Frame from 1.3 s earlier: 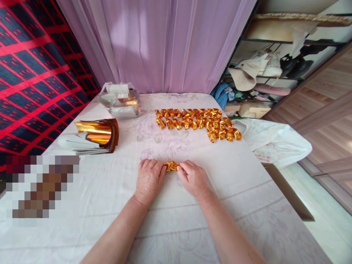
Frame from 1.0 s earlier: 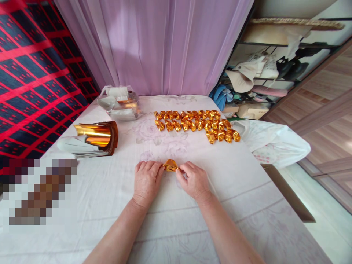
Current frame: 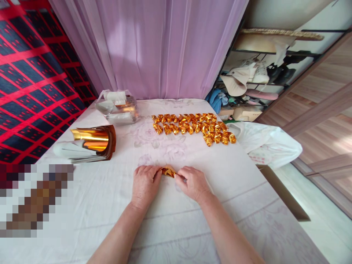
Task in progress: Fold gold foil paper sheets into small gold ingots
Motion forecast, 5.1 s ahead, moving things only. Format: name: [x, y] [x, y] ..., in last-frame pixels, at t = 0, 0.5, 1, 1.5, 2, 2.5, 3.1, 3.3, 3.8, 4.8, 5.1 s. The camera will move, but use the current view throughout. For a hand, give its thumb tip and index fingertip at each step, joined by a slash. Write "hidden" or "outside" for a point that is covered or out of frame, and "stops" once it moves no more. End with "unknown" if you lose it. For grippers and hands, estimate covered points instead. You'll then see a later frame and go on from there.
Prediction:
folded gold foil ingot: [168, 172] [193, 145] [200, 139] stops
gold foil paper sheet: hidden hidden hidden hidden hidden hidden hidden [90, 136] [92, 135] [157, 173] [159, 174]
left hand: [160, 171]/[162, 170] [158, 167]/[160, 165] [157, 167]/[160, 165] [157, 168]/[160, 165] [157, 167]/[160, 165] [152, 165]/[157, 164] [117, 150]/[119, 150] [120, 139]/[117, 132] [117, 141]/[113, 135] [164, 191]/[165, 188] [164, 192]/[166, 187]
right hand: [178, 174]/[180, 181] [200, 151]/[200, 158] [202, 143]/[202, 147] [199, 143]/[201, 149] [197, 157]/[198, 164] [194, 166]/[195, 173] [193, 166]/[195, 174] [193, 166]/[195, 174] [193, 165]/[194, 175] [184, 172]/[183, 170] [178, 176]/[175, 173]

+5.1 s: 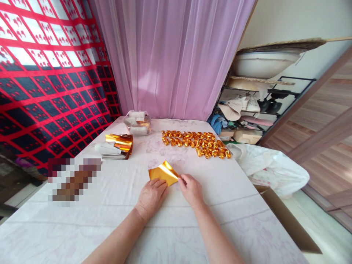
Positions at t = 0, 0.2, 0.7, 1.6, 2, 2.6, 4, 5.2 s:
gold foil paper sheet: [164, 175] [165, 175] [171, 173] [167, 182] [166, 191] [165, 197] [165, 198] [163, 189]
left hand: [167, 190]/[169, 187] [162, 184]/[165, 180] [155, 176]/[153, 167] [154, 176]/[158, 181] [150, 175]/[156, 175] [163, 196]/[164, 186] [162, 197]/[166, 187] [169, 204]/[169, 190]
right hand: [179, 179]/[177, 178] [182, 177]/[180, 178] [185, 172]/[184, 175] [187, 176]/[182, 174] [177, 187]/[175, 181] [174, 195]/[171, 193] [178, 197]/[172, 197] [175, 185]/[173, 187]

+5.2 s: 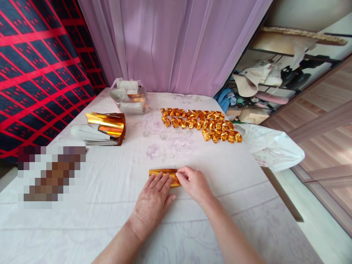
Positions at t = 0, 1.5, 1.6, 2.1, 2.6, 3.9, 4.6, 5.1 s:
left hand: [173, 195]/[172, 179] [173, 193]/[172, 176] [173, 193]/[172, 176] [172, 192]/[172, 177] [168, 186]/[171, 177] [166, 186]/[170, 179] [151, 171]/[153, 167] [151, 172]/[151, 172]
right hand: [178, 174]/[176, 174] [177, 174]/[173, 167] [177, 174]/[172, 167] [176, 173]/[173, 167] [176, 174]/[173, 167] stops

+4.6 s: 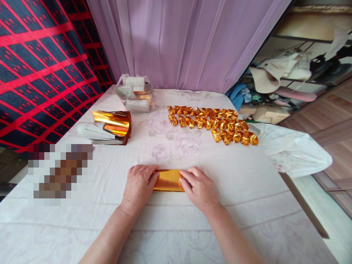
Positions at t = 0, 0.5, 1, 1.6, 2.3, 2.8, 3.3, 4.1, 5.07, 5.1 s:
left hand: [157, 173]/[159, 168] [156, 173]/[156, 173] [157, 174]/[157, 175] [159, 175]/[160, 173] [158, 176]/[160, 171] [158, 177]/[160, 176] [159, 174]/[159, 174] stops
right hand: [183, 177]/[179, 172] [183, 177]/[179, 172] [183, 176]/[180, 171] [185, 176]/[181, 177] [183, 174]/[180, 170] [183, 177]/[178, 169] [184, 179]/[183, 181] [184, 175]/[182, 178] stops

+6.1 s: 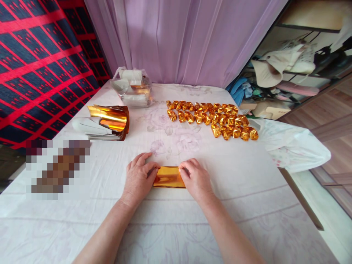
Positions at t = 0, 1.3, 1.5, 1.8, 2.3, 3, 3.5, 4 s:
left hand: [155, 168]/[158, 168] [158, 181]/[159, 168] [159, 182]/[158, 167] [160, 181]/[158, 167] [156, 172]/[158, 167] [162, 183]/[158, 167] stops
right hand: [183, 169]/[179, 170] [172, 179]/[178, 169] [174, 178]/[177, 170] [172, 178]/[168, 169] [170, 192]/[164, 183] [177, 199]/[171, 188] [190, 198]/[186, 186] [174, 197]/[175, 174]

